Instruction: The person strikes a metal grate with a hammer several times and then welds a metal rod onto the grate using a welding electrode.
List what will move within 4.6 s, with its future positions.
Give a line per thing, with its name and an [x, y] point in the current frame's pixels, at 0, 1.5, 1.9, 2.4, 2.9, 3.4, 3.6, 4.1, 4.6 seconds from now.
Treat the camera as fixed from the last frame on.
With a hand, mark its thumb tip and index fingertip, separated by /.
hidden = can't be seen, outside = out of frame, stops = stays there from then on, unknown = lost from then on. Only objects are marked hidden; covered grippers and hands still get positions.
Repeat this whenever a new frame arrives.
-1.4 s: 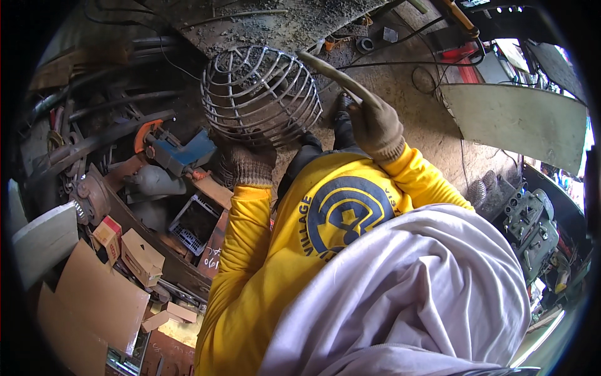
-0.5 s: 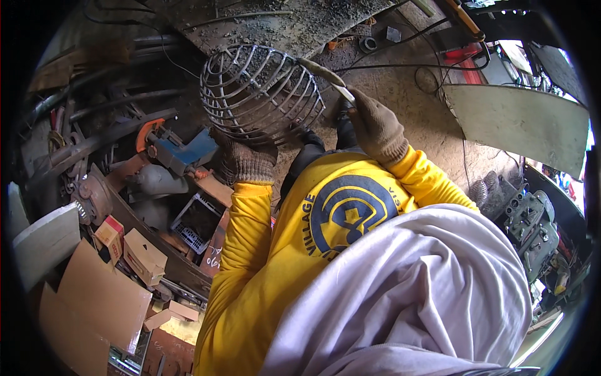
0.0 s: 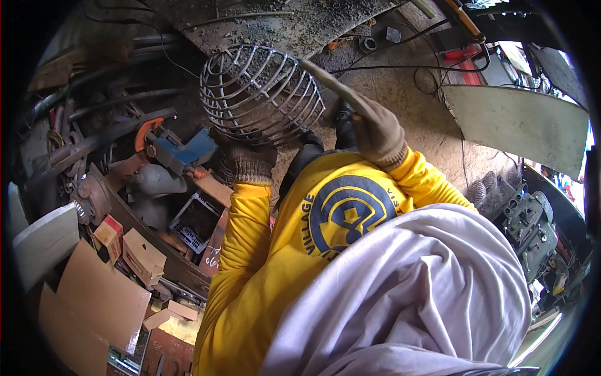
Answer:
domed metal wire grate: [260, 95] [263, 90] [264, 88] [262, 91] [259, 91] [260, 100] [247, 104] [240, 106] [247, 90]
metal chipping hammer: [346, 95] [343, 83] [362, 88] [364, 85] [352, 87] [383, 66] [385, 61] [369, 66] [344, 72]
left hand: [209, 126]/[243, 102] [216, 129]/[250, 104] [214, 126]/[247, 117] [218, 126]/[248, 112] [218, 127]/[246, 111] [229, 118]/[258, 115] [236, 128]/[255, 106] [228, 128]/[250, 105] [214, 124]/[235, 111]
right hand: [353, 116]/[352, 91] [358, 110]/[357, 87] [360, 111]/[360, 87] [365, 112]/[366, 87] [354, 110]/[356, 85] [378, 100]/[375, 81] [381, 100]/[380, 85] [371, 105]/[369, 88] [356, 108]/[356, 86]

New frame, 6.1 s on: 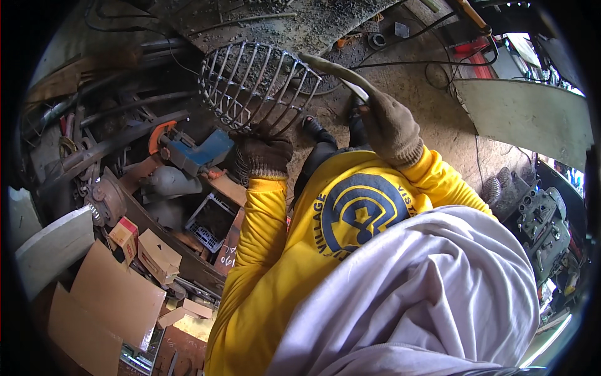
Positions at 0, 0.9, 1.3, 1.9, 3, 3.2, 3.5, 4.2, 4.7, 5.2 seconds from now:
domed metal wire grate: [257, 88] [258, 90] [261, 89] [253, 90] [235, 100] [238, 97] [258, 78] [273, 62] [271, 61] [254, 72]
metal chipping hammer: [350, 83] [365, 86] [362, 98] [374, 17] [369, 1] stops
left hand: [232, 126]/[253, 123] [233, 121]/[252, 114] [237, 123]/[259, 109] [238, 127]/[250, 135] [250, 140]/[232, 135] [223, 141]/[217, 154] [198, 139]/[220, 147] [199, 131]/[231, 125] [197, 134]/[229, 125] [200, 126]/[225, 111]
right hand: [359, 110]/[359, 83] [368, 112]/[368, 84] [369, 119]/[368, 93] [387, 61]/[388, 45] [394, 12]/outside [443, 6]/outside [504, 8]/[507, 3] outside/[504, 5] outside outside

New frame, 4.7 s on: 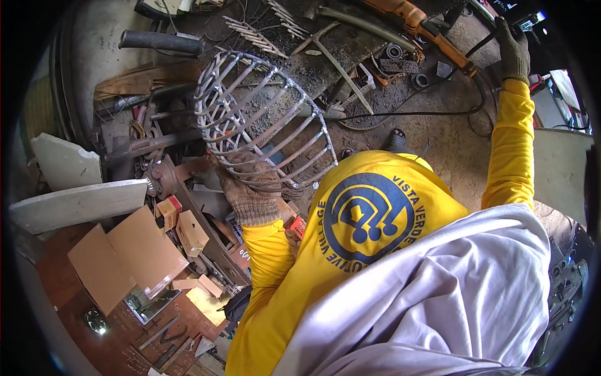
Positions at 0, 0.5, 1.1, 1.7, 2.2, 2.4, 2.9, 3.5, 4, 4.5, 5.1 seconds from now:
welding electrode holder with rod: [512, 27] [516, 18] [524, 20] hidden [551, 108] [513, 152] [420, 218] [394, 205] [386, 203] stops
left hand: [212, 161]/[228, 161] [220, 154]/[232, 149] [222, 155]/[235, 142] [224, 154]/[238, 133] [219, 146]/[231, 138] [209, 145]/[222, 139] [201, 131]/[219, 127] [205, 134]/[219, 135] stops
right hand: [499, 17]/[510, 25] [489, 11]/[505, 19] [511, 5]/[523, 18] unknown

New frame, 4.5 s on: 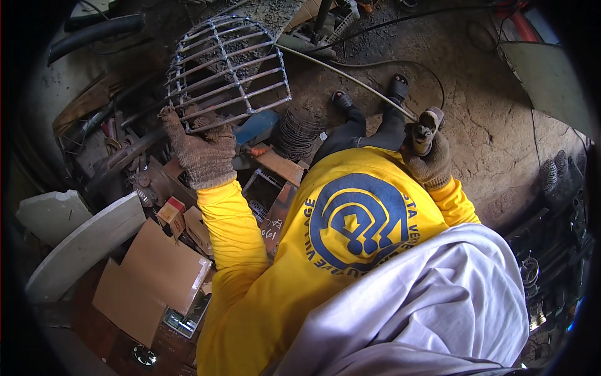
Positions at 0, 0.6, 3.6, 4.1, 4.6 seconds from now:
welding electrode holder with rod: [426, 132] [427, 132] [462, 122] [447, 125] [442, 127]
right hand: [406, 150]/[409, 129] [408, 150]/[409, 130] [437, 149]/[442, 121] [423, 157]/[429, 128] [421, 159]/[427, 129]

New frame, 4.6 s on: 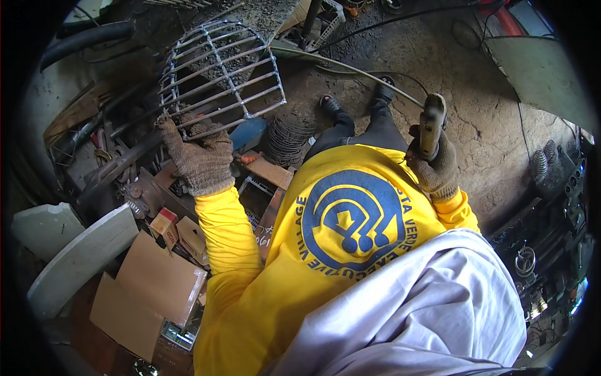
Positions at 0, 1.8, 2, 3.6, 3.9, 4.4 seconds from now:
left hand: [161, 122]/[176, 113] [162, 119]/[174, 113] [160, 121]/[175, 108] [176, 123]/[189, 117] [173, 129]/[192, 117] [180, 130]/[188, 128]

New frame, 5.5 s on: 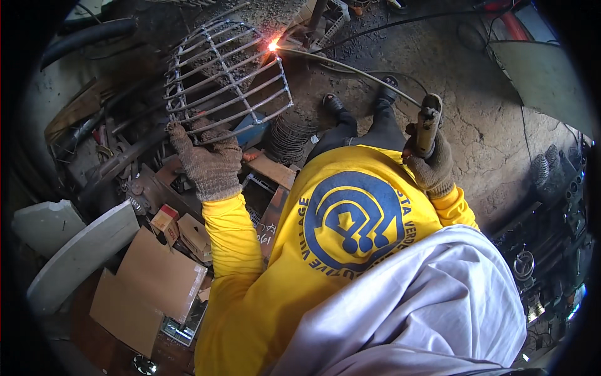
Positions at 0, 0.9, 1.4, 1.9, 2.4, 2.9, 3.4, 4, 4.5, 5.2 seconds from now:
welding electrode holder with rod: [428, 124] [428, 108] [441, 126] [437, 121] [433, 119] [444, 119] [437, 116] [435, 116] [467, 105] hidden
left hand: [171, 127]/[189, 115] [173, 127]/[188, 116] [173, 130]/[189, 114] [186, 132]/[203, 118] [194, 131]/[206, 121] [189, 124]/[201, 118] [187, 127]/[202, 117] [194, 135]/[208, 123] [185, 127]/[201, 117] [183, 115]/[191, 101]
right hand: [407, 157]/[412, 128] [415, 144]/[410, 124] [418, 149]/[423, 129] [414, 149]/[419, 126] [413, 146]/[418, 118] [420, 135]/[424, 109] [417, 146]/[420, 117] [416, 145]/[422, 117] [432, 129]/[445, 96] unknown

